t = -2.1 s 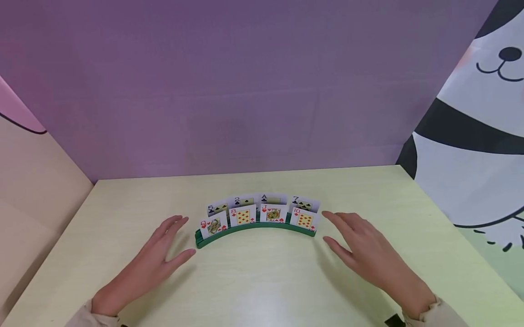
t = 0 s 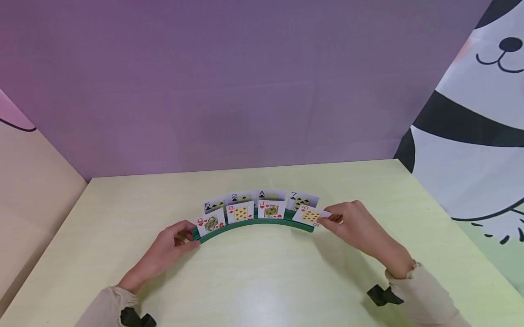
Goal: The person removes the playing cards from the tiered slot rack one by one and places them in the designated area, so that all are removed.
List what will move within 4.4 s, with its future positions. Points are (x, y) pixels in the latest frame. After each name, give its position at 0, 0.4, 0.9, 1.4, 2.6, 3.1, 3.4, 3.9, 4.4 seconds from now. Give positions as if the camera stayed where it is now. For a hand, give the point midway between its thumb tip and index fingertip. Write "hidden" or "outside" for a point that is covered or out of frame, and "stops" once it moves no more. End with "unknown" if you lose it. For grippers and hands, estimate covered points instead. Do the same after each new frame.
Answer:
ten of diamonds card: (309, 216) (310, 217) (313, 221) (331, 212) (338, 195) (331, 192) (328, 192) (323, 194) (322, 200)
right hand: (327, 219) (327, 221) (330, 223) (346, 212) (352, 193) (345, 189) (342, 189) (337, 191) (335, 197)

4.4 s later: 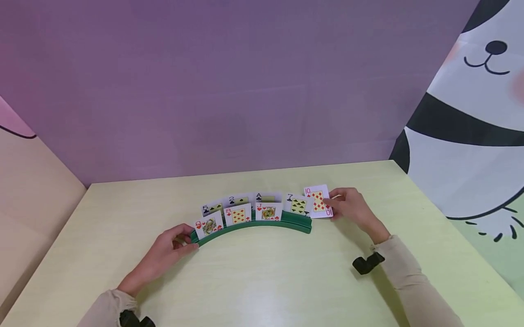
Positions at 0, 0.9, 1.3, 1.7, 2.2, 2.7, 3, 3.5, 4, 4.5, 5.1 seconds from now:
right hand: (332, 198) (336, 202) (337, 204) (339, 204) (340, 204) (341, 199) (338, 196) (331, 191) (326, 186) (320, 187) (297, 204)

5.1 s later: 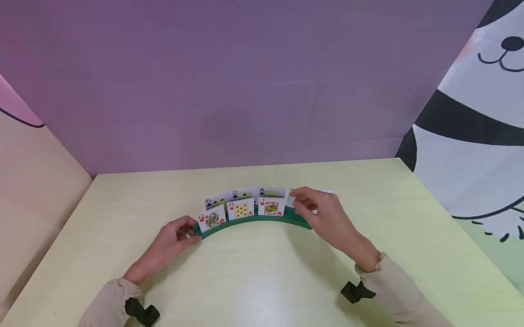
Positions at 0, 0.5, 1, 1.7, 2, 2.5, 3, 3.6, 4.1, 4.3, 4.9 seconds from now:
jack of hearts card: (272, 208) (272, 208) (272, 209) (273, 210) (273, 210) (273, 210) (274, 206) (276, 201) (281, 197) (281, 198) (292, 202)
right hand: (300, 200) (293, 206) (294, 209) (292, 213) (292, 213) (293, 211) (295, 207) (298, 203) (303, 198) (302, 198) (313, 201)

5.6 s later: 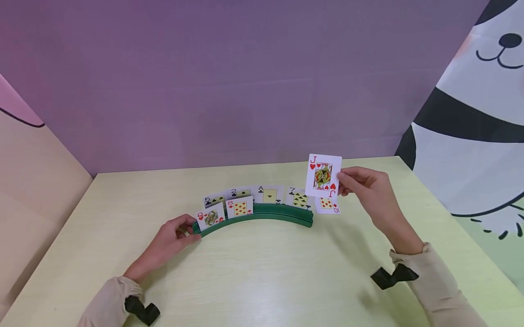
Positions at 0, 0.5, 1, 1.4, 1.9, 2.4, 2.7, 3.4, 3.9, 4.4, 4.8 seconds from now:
jack of hearts card: (323, 175) (337, 175) (345, 176) (350, 184) (352, 193) (351, 199) (352, 198) (352, 199) (352, 200) (346, 203) (346, 203)
right hand: (344, 175) (357, 172) (365, 173) (369, 179) (370, 187) (369, 193) stops

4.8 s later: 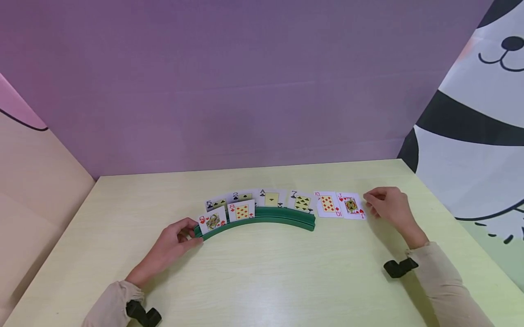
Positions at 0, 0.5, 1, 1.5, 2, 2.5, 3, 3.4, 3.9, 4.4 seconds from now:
right hand: (370, 196) (359, 191) (348, 185) (333, 183) (322, 185) (303, 191) (283, 195) (267, 197) (259, 201) (261, 204)

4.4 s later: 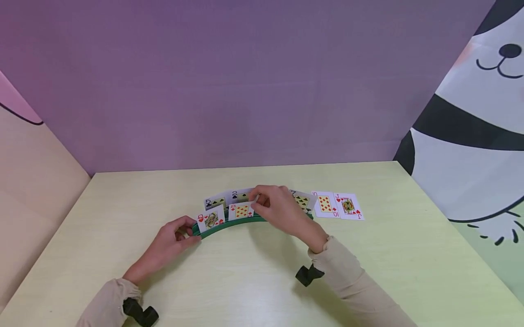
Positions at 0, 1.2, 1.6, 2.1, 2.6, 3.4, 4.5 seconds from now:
eight of diamonds card: (242, 212) (241, 212) (241, 213) (241, 214) (247, 213) (262, 209) (303, 192)
right hand: (260, 203) (262, 206) (261, 208) (260, 210) (268, 212) (282, 208) (323, 187)

